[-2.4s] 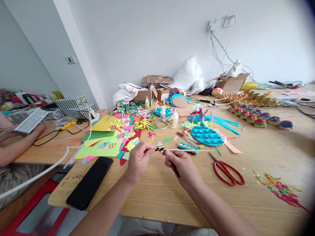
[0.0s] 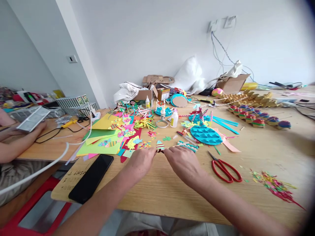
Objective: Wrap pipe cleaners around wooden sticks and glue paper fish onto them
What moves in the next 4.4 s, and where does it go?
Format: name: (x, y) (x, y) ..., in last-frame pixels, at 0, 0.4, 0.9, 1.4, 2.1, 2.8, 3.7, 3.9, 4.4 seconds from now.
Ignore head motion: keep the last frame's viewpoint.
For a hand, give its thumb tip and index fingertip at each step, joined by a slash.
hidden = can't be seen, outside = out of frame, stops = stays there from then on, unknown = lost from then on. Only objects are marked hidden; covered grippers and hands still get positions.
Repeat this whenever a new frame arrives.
thin wooden stick: (163, 150) (199, 172) (171, 139) (161, 154) (173, 141) (161, 149) (173, 161) stops
dark brown pipe cleaner: (160, 151) (164, 163) (157, 145) (157, 154) (158, 146) (156, 150) (161, 155) stops
left hand: (153, 153)/(154, 155) (156, 161)/(154, 171) (150, 148)/(149, 156) (147, 155)/(149, 159) (151, 148)/(152, 155) (148, 153)/(149, 158) (148, 152)/(153, 151) stops
right hand: (169, 155)/(167, 157) (171, 162)/(173, 166) (162, 147)/(161, 150) (166, 153)/(166, 157) (166, 146)/(165, 147) (165, 150)/(163, 151) (168, 157)/(172, 160) (169, 158)/(172, 161) (168, 159)/(172, 163)

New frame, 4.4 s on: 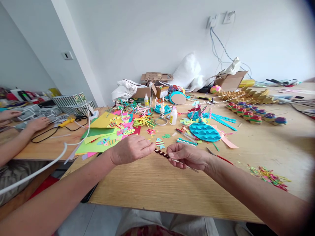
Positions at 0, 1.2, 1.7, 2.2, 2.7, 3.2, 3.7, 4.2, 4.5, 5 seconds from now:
thin wooden stick: (174, 159) (177, 162) (173, 152) (172, 156) (175, 170) stops
dark brown pipe cleaner: (161, 153) (164, 155) (158, 144) (144, 142) (148, 141) (154, 138) (154, 144) (165, 138) (185, 141) (186, 144)
left hand: (148, 149)/(155, 147) (151, 149)/(159, 146) (161, 155)/(161, 147) (156, 146)/(153, 145) (156, 145)/(157, 144) (164, 141)/(160, 140) (167, 146)/(163, 144) (166, 147)/(164, 143) (164, 145)/(163, 144) (164, 145)/(162, 145)
right hand: (168, 157)/(172, 160) (172, 159)/(173, 161) (169, 153)/(174, 154) (174, 160)/(176, 161) (175, 159)/(174, 163) (162, 144)/(162, 144) (165, 146)/(161, 144) (175, 141)/(173, 144) (195, 141)/(194, 144) (198, 143)/(194, 144)

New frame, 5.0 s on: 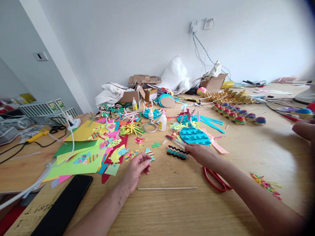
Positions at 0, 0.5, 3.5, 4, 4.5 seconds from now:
pink coiled pipe cleaner with paper fish: hidden hidden (101, 110) (93, 113) (111, 106)
left hand: (152, 161)/(151, 159) (148, 157)/(147, 156) (100, 109)/(98, 109) (90, 108)/(88, 108) (118, 109)/(117, 112)
right hand: (189, 152)/(185, 153) (170, 159)/(167, 161) unknown

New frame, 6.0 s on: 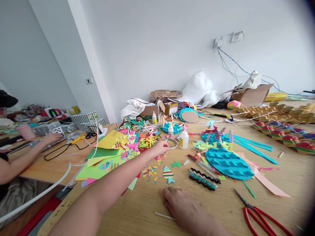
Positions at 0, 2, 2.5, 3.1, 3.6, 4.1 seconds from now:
pink coiled pipe cleaner with paper fish: (166, 142) (170, 151) stops
green and white coiled pipe cleaner: hidden hidden (128, 123) (122, 118) (122, 115) (158, 131)
left hand: (168, 149)/(169, 151) (130, 126)/(129, 126) (131, 125)/(130, 125) (119, 119)/(121, 114) (118, 116)/(122, 112) (155, 136)/(152, 137)

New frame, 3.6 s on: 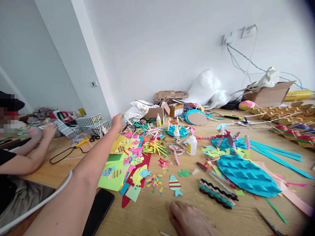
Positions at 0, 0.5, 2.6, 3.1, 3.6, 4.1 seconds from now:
green and white coiled pipe cleaner: (125, 119) (163, 137) (177, 141) stops
long teal pipe cleaner: hidden hidden hidden hidden (136, 119) (129, 117)
left hand: (121, 119)/(125, 115) (159, 142)/(156, 143) (143, 126)/(144, 125) (146, 127)/(145, 125) (136, 118)/(137, 116) (139, 118)/(138, 118)
right hand: (176, 217)/(173, 222) (188, 179)/(190, 162) (176, 208)/(172, 213) unknown

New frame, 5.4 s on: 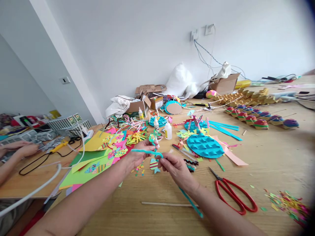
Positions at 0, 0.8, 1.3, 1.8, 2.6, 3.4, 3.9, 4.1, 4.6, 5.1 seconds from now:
long teal pipe cleaner: (168, 165) (159, 183) (161, 174) (171, 175) (176, 173) (154, 192) (152, 194) (151, 192) (151, 193) (158, 191)
thin olive green pipe cleaner: hidden hidden hidden hidden hidden hidden (111, 120) (107, 116) (105, 115) (125, 114)
left hand: (157, 148)/(157, 145) (157, 135)/(155, 134) (154, 135)/(153, 133) (155, 146)/(156, 146) (129, 149)/(136, 148) (129, 129)/(128, 127) (111, 118)/(112, 114) (106, 118)/(105, 112) (105, 118)/(103, 112) (121, 121)/(122, 114)
right hand: (159, 159)/(158, 165) (152, 180)/(152, 189) (153, 168)/(155, 179) (160, 158)/(158, 166) (161, 163)/(164, 170) (153, 194)/(154, 200) (154, 196)/(158, 201) (154, 195)/(158, 200) (154, 194)/(156, 201) (149, 190)/(148, 194)

